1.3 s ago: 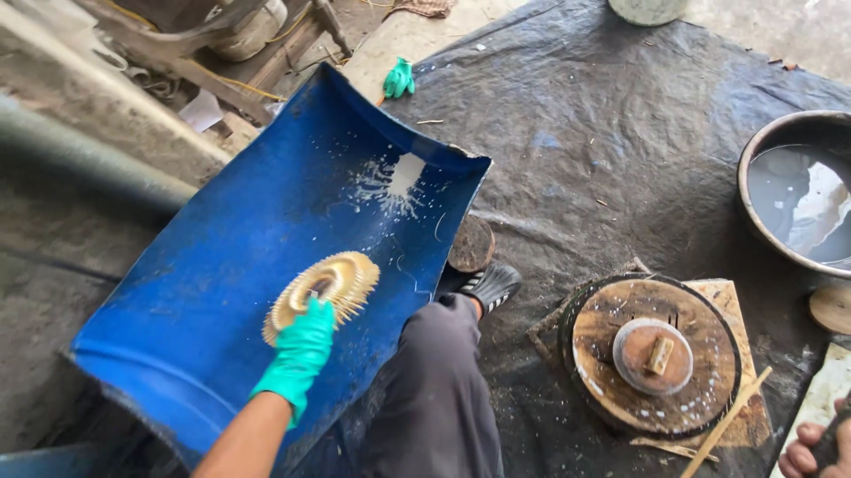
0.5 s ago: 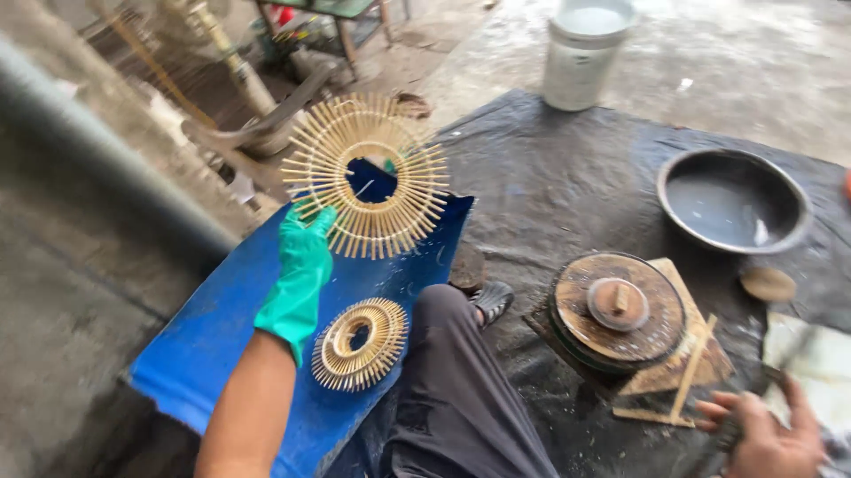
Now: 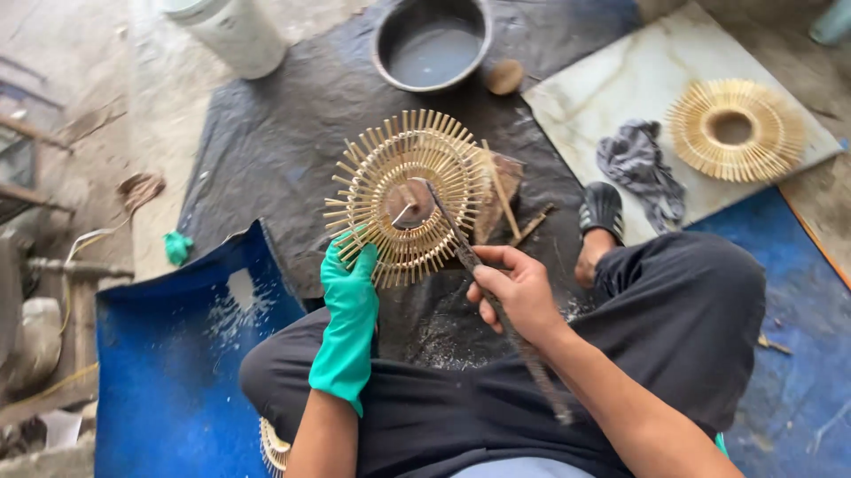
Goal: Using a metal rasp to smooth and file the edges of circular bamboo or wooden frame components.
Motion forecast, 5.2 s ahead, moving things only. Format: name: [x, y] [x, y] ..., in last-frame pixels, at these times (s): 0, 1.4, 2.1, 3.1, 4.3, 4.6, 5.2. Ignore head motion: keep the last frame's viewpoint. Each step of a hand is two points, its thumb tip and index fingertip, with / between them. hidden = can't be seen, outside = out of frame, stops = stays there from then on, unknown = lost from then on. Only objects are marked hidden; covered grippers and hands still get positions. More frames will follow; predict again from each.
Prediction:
round spoked bamboo frame: [408, 199] [428, 200] [441, 199] [423, 197] [434, 199] [426, 201] [427, 200]
long metal rasp: [495, 300] [521, 319] [513, 312] [519, 314] [516, 315] [517, 317] [521, 326]
left hand: [352, 218]/[344, 202] [391, 243]/[382, 230] [408, 247]/[391, 220] [394, 245]/[384, 226] [405, 252]/[391, 228] [393, 252]/[384, 237] [405, 254]/[390, 231]
right hand: [476, 277]/[467, 256] [489, 280]/[477, 264] [490, 285]/[475, 269] [491, 289]/[477, 272] [489, 287]/[474, 270] [489, 285]/[476, 268] [487, 292]/[473, 274]

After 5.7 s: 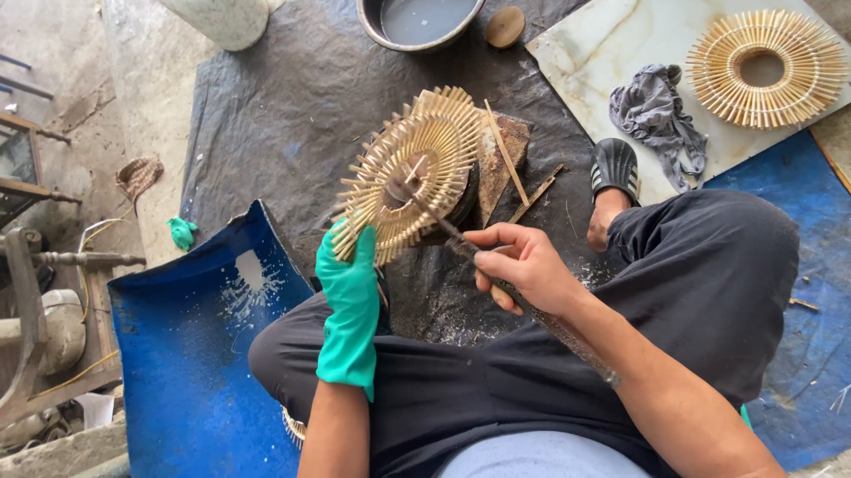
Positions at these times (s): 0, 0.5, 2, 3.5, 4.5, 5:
long metal rasp: [508, 284] [517, 290] [510, 289] [517, 299] [530, 314] [520, 304]
right hand: [482, 259]/[464, 241] [480, 268]/[461, 251] [483, 262]/[464, 248] [478, 272]/[461, 254] stops

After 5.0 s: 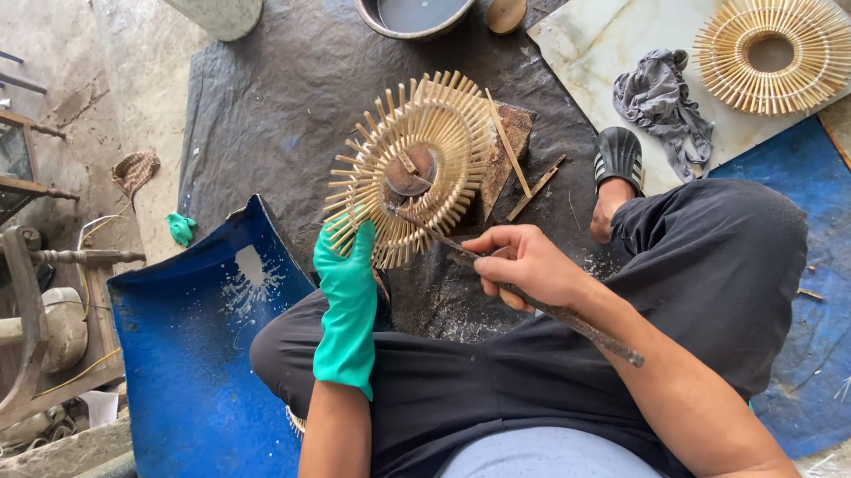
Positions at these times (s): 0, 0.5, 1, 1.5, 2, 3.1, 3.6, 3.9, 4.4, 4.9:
long metal rasp: [525, 289] [514, 277] [529, 294] [513, 284] [543, 306] [513, 284] [535, 298] [514, 289] [532, 305] [541, 294]
right hand: [481, 263]/[465, 244] [485, 246]/[469, 227] [483, 258]/[464, 241] [483, 253]/[463, 236] [483, 260]/[467, 241] [484, 256]/[465, 240] [483, 266]/[466, 248] [481, 263]/[463, 246] [484, 253]/[468, 236] [486, 259]/[469, 242]

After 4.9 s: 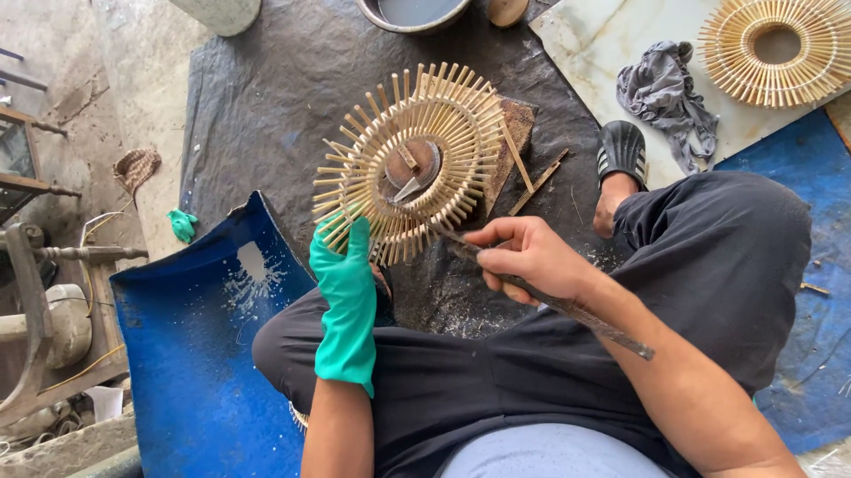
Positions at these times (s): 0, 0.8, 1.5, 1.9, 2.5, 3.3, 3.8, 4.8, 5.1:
round spoked bamboo frame: [408, 163] [369, 160] [397, 186] [396, 181] [393, 176] [419, 185] [397, 179] stops
long metal rasp: [539, 289] [575, 207] [481, 172] [465, 153] [462, 131] [495, 156] [435, 126] stops
round wooden turntable: [412, 162] [412, 162] [412, 162] [412, 162] [406, 174] [418, 187] [401, 179] stops
left hand: [363, 227]/[353, 214] [336, 228]/[317, 212] [391, 250]/[354, 225] [369, 223]/[340, 219] [409, 190]/[395, 162] [374, 192]/[371, 181] [382, 162]/[378, 170] [376, 184]/[364, 166] [377, 185]/[369, 169]
right hand: [484, 255]/[467, 237] [563, 191]/[539, 173] [450, 180]/[460, 177] [439, 161]/[449, 158] [438, 145]/[448, 141] [488, 157]/[499, 152] [397, 142]/[406, 139] [390, 155]/[409, 151] [391, 157]/[411, 152]

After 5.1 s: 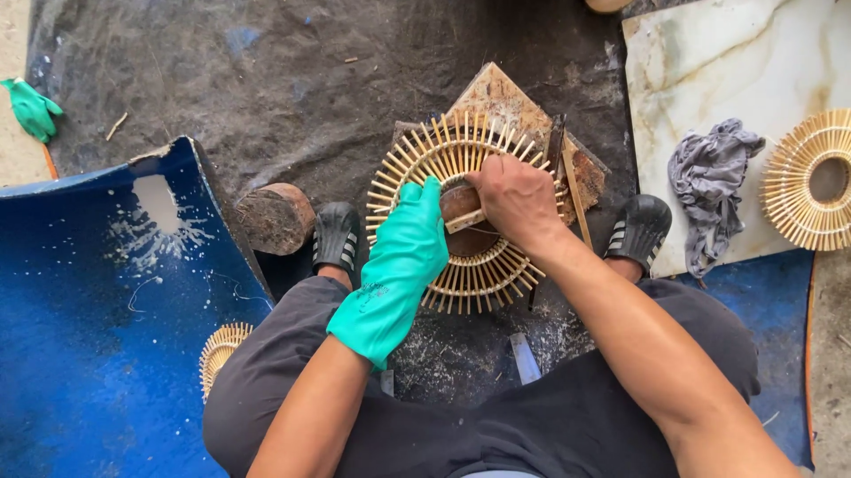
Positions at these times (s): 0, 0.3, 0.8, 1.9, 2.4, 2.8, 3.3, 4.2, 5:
long metal rasp: [551, 179] [551, 179] [543, 208] [570, 356] [593, 374] [584, 379] [593, 360] [590, 364] [584, 362]
round wooden turntable: [465, 219] [466, 221] [457, 214] [463, 210] [463, 205] [461, 204] [467, 195] [457, 203] [466, 193]
left hand: [439, 221]/[431, 186] [445, 228]/[433, 189] [471, 249]/[435, 188] [474, 248]/[465, 185] [472, 246]/[466, 181] [465, 243]/[471, 181] [474, 239]/[457, 181] [470, 237]/[464, 184] [466, 235]/[474, 183]
right hand: [467, 181]/[498, 190] [537, 151]/[545, 175] [537, 221]/[559, 214] [561, 316]/[553, 285] [583, 332]/[574, 301] [580, 338]/[569, 308] [585, 326]/[580, 294] [586, 321]/[582, 288] [576, 331]/[569, 300]

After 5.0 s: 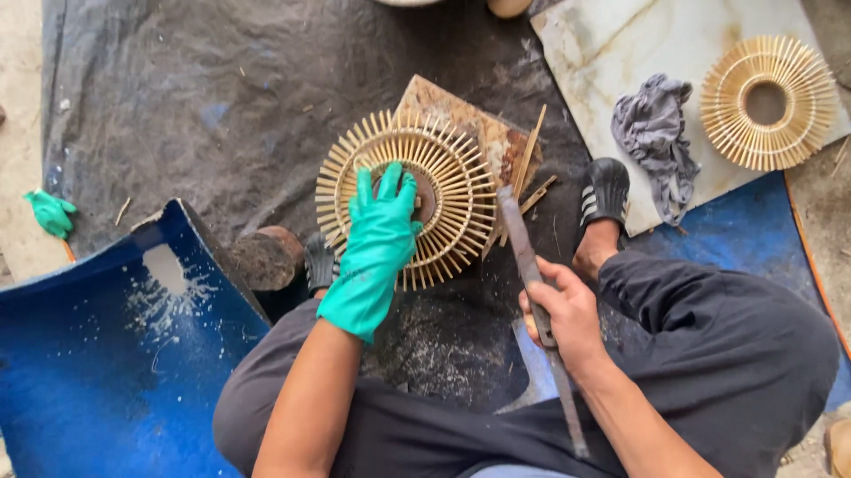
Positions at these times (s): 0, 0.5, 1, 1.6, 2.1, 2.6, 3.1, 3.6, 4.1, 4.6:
round spoked bamboo frame: [406, 200] [404, 201] [413, 204] [410, 204] [421, 199] [419, 212] [408, 214] [413, 205] [388, 212] [376, 220]
long metal rasp: [543, 319] [544, 326] [542, 326] [540, 330] [541, 323] [616, 294] [617, 221] [508, 173] [448, 147] [448, 147]
round wooden turntable: [416, 199] [415, 200] [424, 203] [422, 205] [426, 198] [426, 210] [413, 216] [409, 210] [389, 217] [377, 226]
left hand: [415, 233]/[408, 184] [394, 230]/[421, 186] [425, 226]/[417, 177] [425, 229]/[426, 182] [427, 230]/[403, 181] [424, 240]/[420, 192] [413, 245]/[389, 186] [352, 213]/[353, 196] [356, 213]/[338, 214] [347, 208]/[330, 216]
right hand: [529, 292]/[521, 267] [534, 289]/[526, 263] [533, 287]/[527, 260] [529, 288]/[522, 264] [534, 289]/[526, 266] [603, 279]/[606, 248] [544, 215]/[547, 221] [498, 175]/[523, 185] [392, 175]/[425, 178] [367, 190]/[406, 198]

